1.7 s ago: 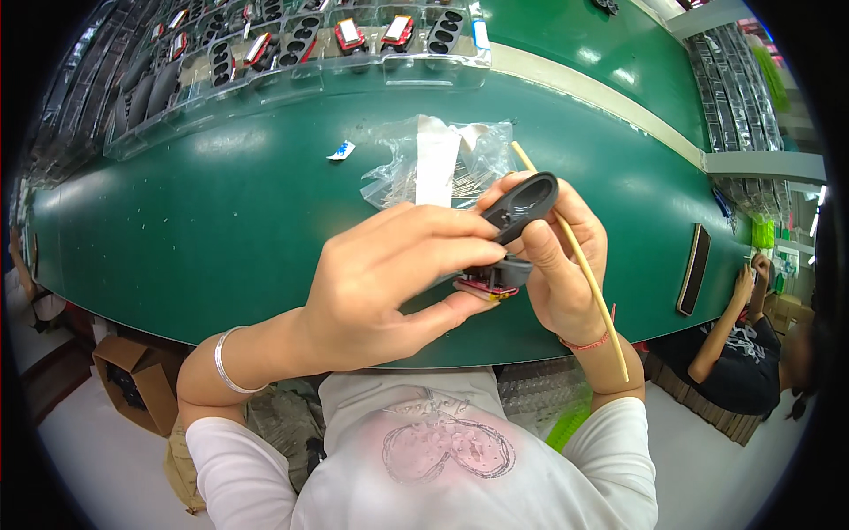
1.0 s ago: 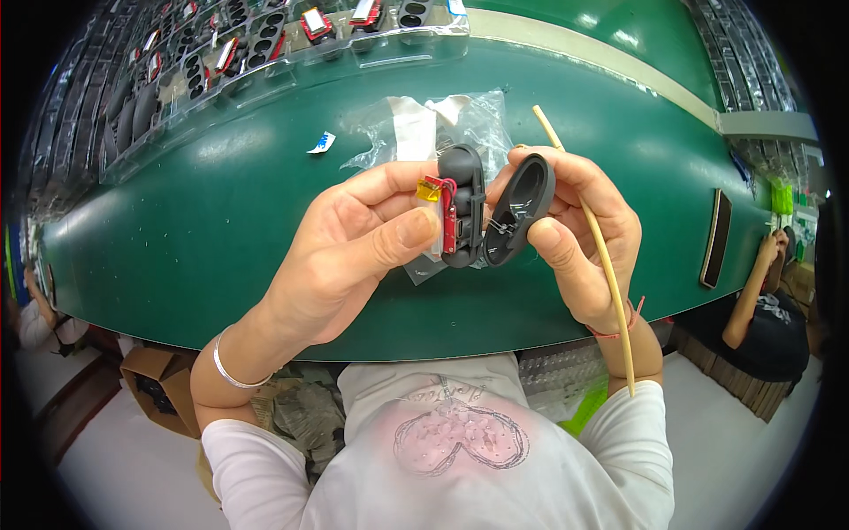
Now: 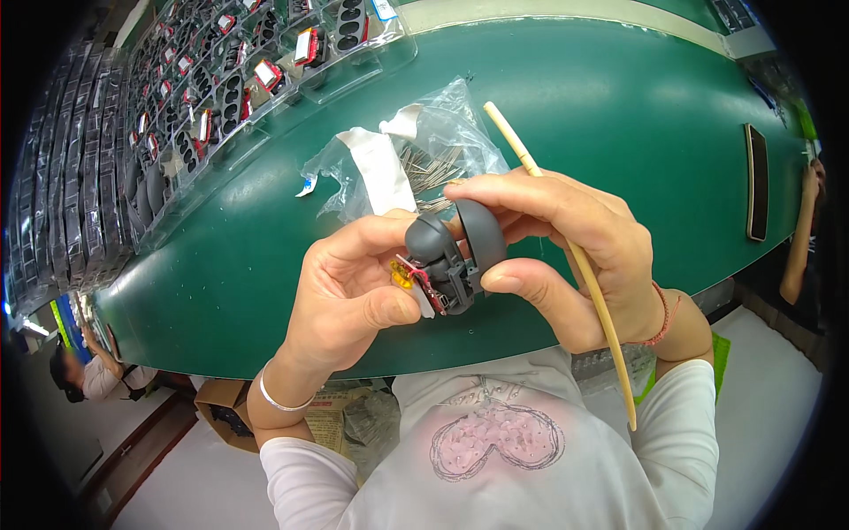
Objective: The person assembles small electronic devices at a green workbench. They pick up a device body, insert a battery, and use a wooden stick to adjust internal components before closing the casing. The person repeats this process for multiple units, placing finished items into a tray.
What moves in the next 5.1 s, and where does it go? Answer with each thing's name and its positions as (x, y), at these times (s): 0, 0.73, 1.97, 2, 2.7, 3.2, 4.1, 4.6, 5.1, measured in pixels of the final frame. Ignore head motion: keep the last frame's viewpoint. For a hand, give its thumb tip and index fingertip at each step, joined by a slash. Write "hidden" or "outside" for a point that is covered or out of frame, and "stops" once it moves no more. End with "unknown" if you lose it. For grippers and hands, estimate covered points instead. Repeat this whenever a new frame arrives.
wooden stick: (581, 260) (573, 263) (566, 281) (565, 280) (552, 277) (488, 227) (553, 226) (593, 255) (586, 260)
black oval case lid: (480, 236) (475, 241) (440, 253) (439, 252) (417, 273) (348, 204) (353, 197) (412, 249) (411, 252)
black case body with battery: (434, 266) (433, 273) (438, 290) (437, 290) (416, 309) (360, 242) (363, 231) (417, 287) (415, 292)
thin metal hinge pin: hidden hidden hidden hidden hidden hidden (439, 195) (460, 257) (449, 266)
left hand: (407, 317)/(429, 231) (429, 326)/(423, 247) (464, 321)/(397, 234) (464, 323)/(397, 233) (434, 327)/(386, 259) (391, 271)/(327, 202) (397, 261)/(342, 197) (439, 319)/(385, 240) (441, 324)/(383, 241)
right hand: (488, 280)/(464, 188) (481, 282)/(459, 189) (478, 314)/(440, 222) (480, 315)/(439, 223) (468, 294)/(445, 242) (470, 200)/(468, 186) (460, 194)/(465, 185) (475, 267)/(487, 243) (469, 284)/(476, 260)

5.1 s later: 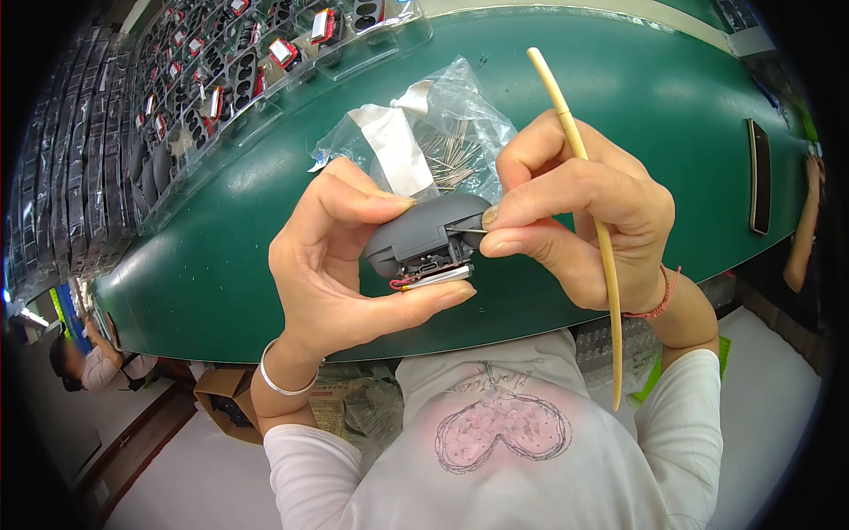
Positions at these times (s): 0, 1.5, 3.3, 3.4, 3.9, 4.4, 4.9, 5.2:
wooden stick: (601, 227) (565, 131) (558, 135) (558, 135) (569, 134) (569, 159) (621, 204) (576, 241)
black oval case lid: (426, 221) (389, 224) (390, 221) (388, 221) (391, 222) (411, 218) (396, 213) (426, 201)
black case body with battery: (430, 261) (440, 250) (444, 244) (442, 244) (443, 246) (455, 245) (433, 247) (462, 223)
thin metal hinge pin: (467, 231) (487, 200) (487, 190) (487, 190) (484, 198) hidden hidden hidden
left hand: (454, 297)/(399, 208) (464, 289)/(402, 205) (466, 278)/(406, 197) (463, 278)/(403, 197) (462, 271)/(403, 200) (471, 274)/(414, 198) (453, 254)/(369, 185) (444, 242)/(406, 179)
right hand: (485, 251)/(495, 223) (582, 112)/(546, 140) (569, 113)/(541, 143) (567, 112)/(542, 144) (565, 127)/(549, 151) (549, 156)/(548, 170) (522, 174)/(469, 169) (481, 224)/(478, 188)

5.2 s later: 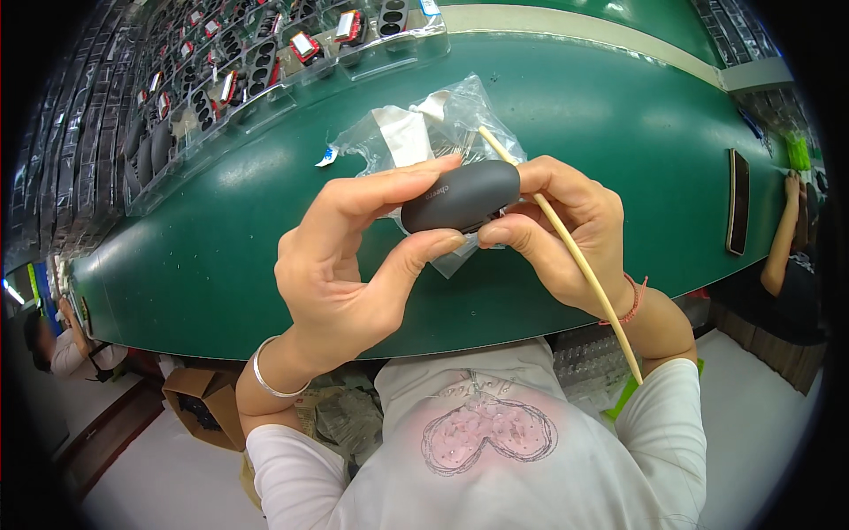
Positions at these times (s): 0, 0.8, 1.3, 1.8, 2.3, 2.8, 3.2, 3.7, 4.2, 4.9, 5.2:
wooden stick: (573, 248) (569, 259) (567, 257) (569, 257) (571, 258) (572, 254) (582, 233) (584, 235) (594, 242) (584, 70) outside
black oval case lid: (460, 195) (161, 119) (181, 118) (178, 120) (178, 123) stops
black case body with battery: (203, 109) (203, 109) (203, 109) (203, 109) (203, 108) (180, 104) (452, 196) (465, 227) (468, 232) (410, 174) (431, 181)
left hand: (453, 242)/(427, 178) (175, 123)/(155, 125) (190, 121)/(169, 131) (187, 122)/(171, 126) (201, 119)/(193, 126) (178, 114)/(174, 119) (423, 195)/(412, 192) (436, 212)/(455, 201) (470, 282)/(464, 206) (423, 209)/(408, 164) (441, 223)/(425, 169)
right hand: (486, 228)/(486, 195) (491, 218)/(473, 183) (491, 222)/(473, 189) (494, 221)/(474, 191) (494, 221)/(476, 188) (499, 211)/(478, 184) (498, 220)/(489, 148) (489, 252)/(488, 173) (493, 231)/(498, 183) (507, 10)/(501, 8) outside

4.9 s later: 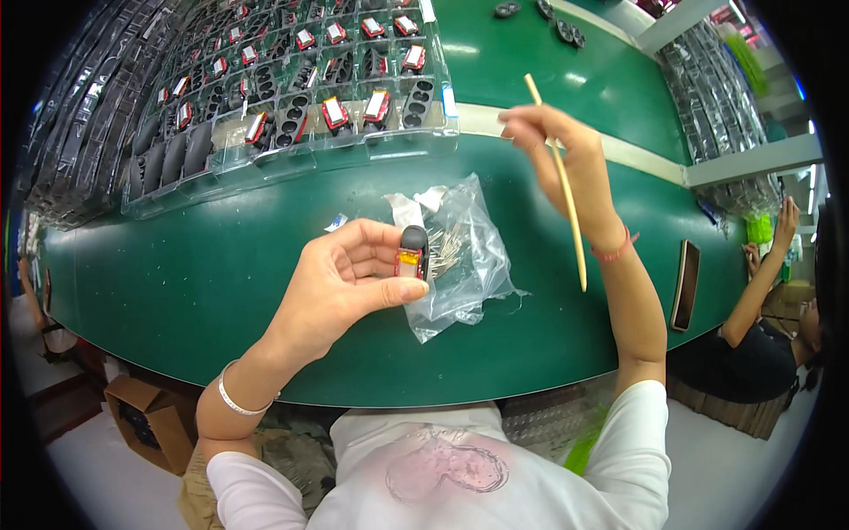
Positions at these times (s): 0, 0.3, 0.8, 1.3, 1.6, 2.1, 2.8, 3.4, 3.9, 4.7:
wooden stick: (565, 184) (549, 52) (539, 36) (587, 235) (569, 289) (554, 308) (556, 304) (525, 323) (529, 320) (506, 348)
black case body with battery: (413, 254) (427, 262) (441, 287) (418, 256) (406, 254) (395, 270) (382, 291) (398, 303) (389, 280) (415, 307)
black oval case lid: (505, 9) (505, 9) (510, 8) (500, 172) (486, 252) (469, 292) (455, 283) (457, 290) (450, 281) (462, 277)
left hand: (422, 287)/(412, 245) (434, 300)/(424, 252) (445, 320)/(438, 272) (430, 300)/(414, 240) (412, 264)/(405, 203) (428, 280)/(437, 285) (423, 276)/(419, 270) (436, 287)/(443, 272) (435, 268)/(438, 249) (453, 310)/(450, 290)
right hand: (517, 123)/(511, 119) (532, 34)/(536, 24) (522, 20)/(526, 13) (523, 203)/(542, 183) (497, 272)/(525, 252) (479, 310)/(504, 291) (497, 273)/(480, 238) (478, 282)/(458, 263) (476, 272)/(453, 250) (467, 298)/(468, 248)

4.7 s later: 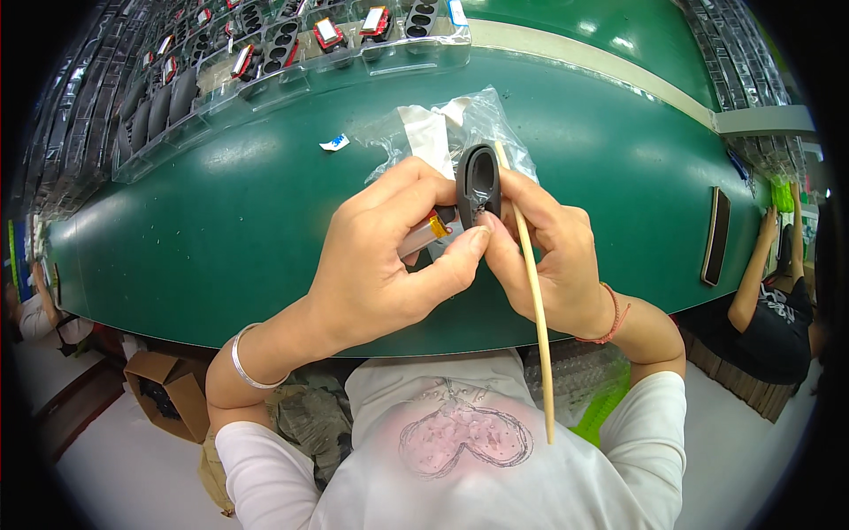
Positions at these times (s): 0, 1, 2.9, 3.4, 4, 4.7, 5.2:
wooden stick: (535, 285) (589, 244) (601, 215) (588, 226) (599, 233) (585, 253) (583, 256)
black case body with battery: (424, 236) (402, 224) (429, 193) (443, 198) (444, 204) (441, 217) (447, 228)
black oval case lid: (479, 188) (483, 204) (511, 183) (503, 188) (502, 197) (491, 208) (492, 214)
left hand: (470, 237)/(465, 213) (460, 225)/(458, 207) (453, 225)/(452, 160) (450, 202)/(453, 166) (441, 211)/(445, 164) (427, 254)/(437, 179) (433, 288)/(432, 185)
right hand: (487, 224)/(485, 163) (511, 200)/(470, 185) (518, 208)/(499, 146) (509, 212)/(494, 152) (512, 219)/(496, 152) (499, 244)/(486, 167) (499, 252)/(487, 174)

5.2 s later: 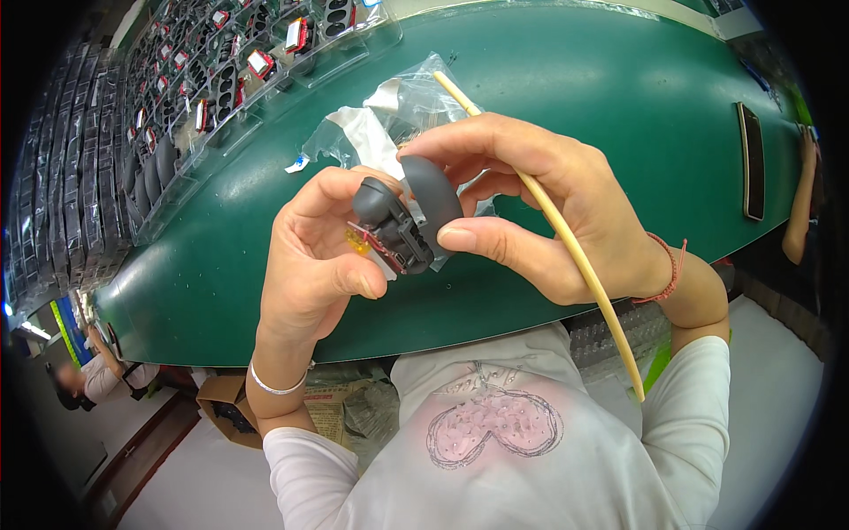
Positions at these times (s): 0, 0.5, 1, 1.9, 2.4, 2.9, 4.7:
wooden stick: (560, 225) (548, 226) (578, 220) (486, 202) (497, 187) (584, 191) (569, 206)
black case body with battery: (389, 229) (405, 222) (415, 263) (336, 200) (342, 194) (398, 238) (399, 245)
black oval case lid: (432, 201) (432, 197) (420, 227) (327, 169) (332, 166) (393, 198) (391, 204)
left hand: (375, 299)/(373, 185) (411, 273)/(368, 210) (436, 299)/(399, 196) (370, 227)/(314, 165) (376, 221)/(320, 164) (437, 276)/(373, 190) (440, 279)/(372, 196)
right hand: (455, 240)/(412, 161) (451, 232)/(405, 161) (453, 245)/(412, 187) (453, 182)/(439, 166) (452, 162)/(460, 151) (480, 190)/(479, 167) (468, 185)/(462, 166)

